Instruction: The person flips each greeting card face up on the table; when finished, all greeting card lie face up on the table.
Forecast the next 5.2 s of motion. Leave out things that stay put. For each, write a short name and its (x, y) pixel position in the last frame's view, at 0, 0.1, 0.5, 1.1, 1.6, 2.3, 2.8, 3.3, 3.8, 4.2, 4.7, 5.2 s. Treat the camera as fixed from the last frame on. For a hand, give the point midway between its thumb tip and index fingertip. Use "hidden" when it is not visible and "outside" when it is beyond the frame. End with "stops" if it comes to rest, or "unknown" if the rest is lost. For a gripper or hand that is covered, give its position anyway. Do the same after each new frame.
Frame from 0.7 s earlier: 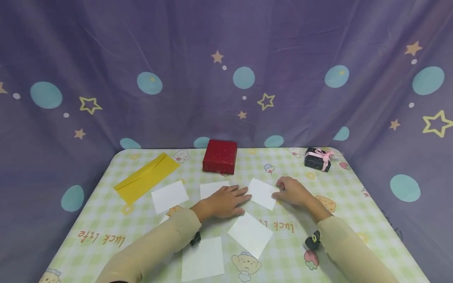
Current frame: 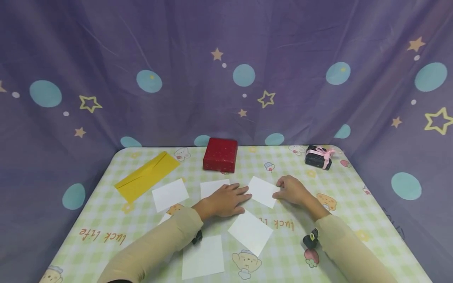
left hand: (243, 203) (243, 202) (242, 201) (243, 200) (243, 200) (243, 199) (243, 199) (243, 200) (243, 199) (244, 196) (243, 188) (245, 179)

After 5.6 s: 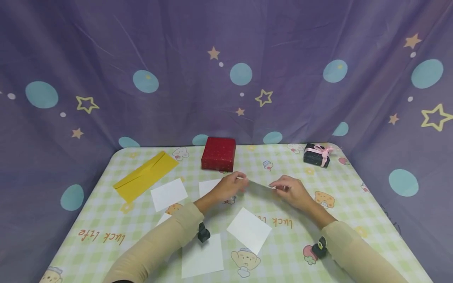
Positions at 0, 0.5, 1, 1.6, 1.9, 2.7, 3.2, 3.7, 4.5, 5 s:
greeting card with sunflowers: (260, 187) (260, 181) (261, 179) (261, 175) (264, 168) (276, 168) (285, 179) (287, 183) (287, 186) (287, 187)
left hand: (242, 177) (241, 181) (241, 180) (242, 177) (245, 170) (257, 169) (265, 182) (268, 192) stops
right hand: (267, 188) (267, 189) (266, 176) (269, 169) (272, 164) (285, 163) (292, 170) (293, 173) stops

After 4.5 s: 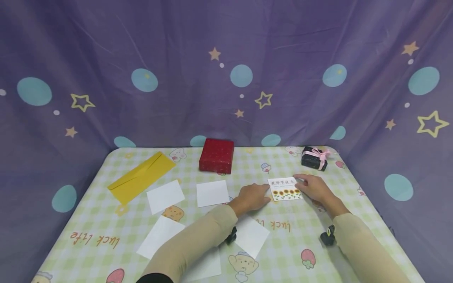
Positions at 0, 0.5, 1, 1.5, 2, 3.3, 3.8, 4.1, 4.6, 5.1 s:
left hand: (265, 193) (264, 191) (258, 190) (243, 198) (233, 217) (233, 223) (233, 222) (235, 221) stops
right hand: (290, 179) (290, 179) (290, 179) (271, 199) (255, 223) (255, 233) stops

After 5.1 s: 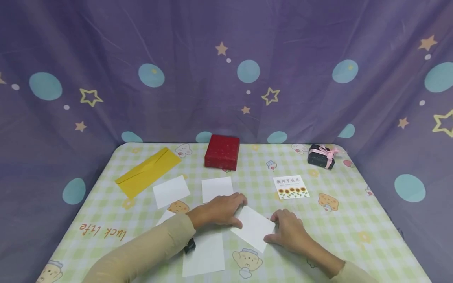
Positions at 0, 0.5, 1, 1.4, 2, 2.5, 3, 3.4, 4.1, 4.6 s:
greeting card with four large red characters: (253, 228) (255, 221) (258, 211) (257, 204) (256, 202) (257, 208) (266, 208) (280, 211) (298, 215) (299, 215)
left hand: (240, 215) (239, 211) (239, 209) (240, 204) (239, 200) (238, 201) (245, 204) (259, 208) (274, 214) (276, 219)
right hand: (262, 231) (263, 220) (265, 214) (266, 208) (268, 202) (265, 206) (272, 199) (285, 200) (302, 204) (303, 204)

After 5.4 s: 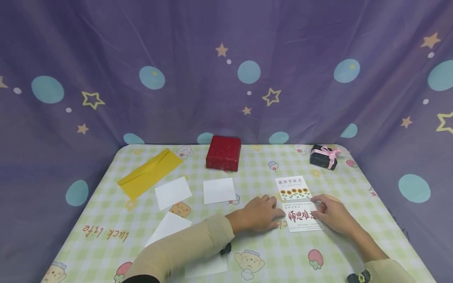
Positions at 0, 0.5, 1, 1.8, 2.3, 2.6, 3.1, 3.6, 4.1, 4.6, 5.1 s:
left hand: (278, 221) (276, 220) (252, 201) (207, 189) (203, 191) (203, 191) (202, 191) (203, 191) (203, 190) (202, 187) (200, 192)
right hand: (306, 206) (305, 206) (284, 187) (230, 185) (225, 184) stops

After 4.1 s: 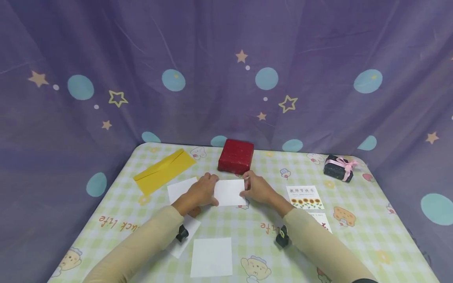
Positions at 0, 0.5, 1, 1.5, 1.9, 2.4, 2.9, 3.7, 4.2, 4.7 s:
greeting card with a long line of red characters: (230, 193) (230, 192) (232, 192) (233, 190) (235, 187) (237, 191) (238, 190) (246, 192) (259, 195) (268, 196)
left hand: (213, 192) (213, 188) (211, 192) (214, 190) (216, 184) (216, 188) (219, 184) (227, 191) (240, 194) (248, 195)
right hand: (236, 186) (236, 187) (238, 186) (243, 183) (244, 185) (242, 187) (244, 186) (253, 188) (265, 188) (273, 188)

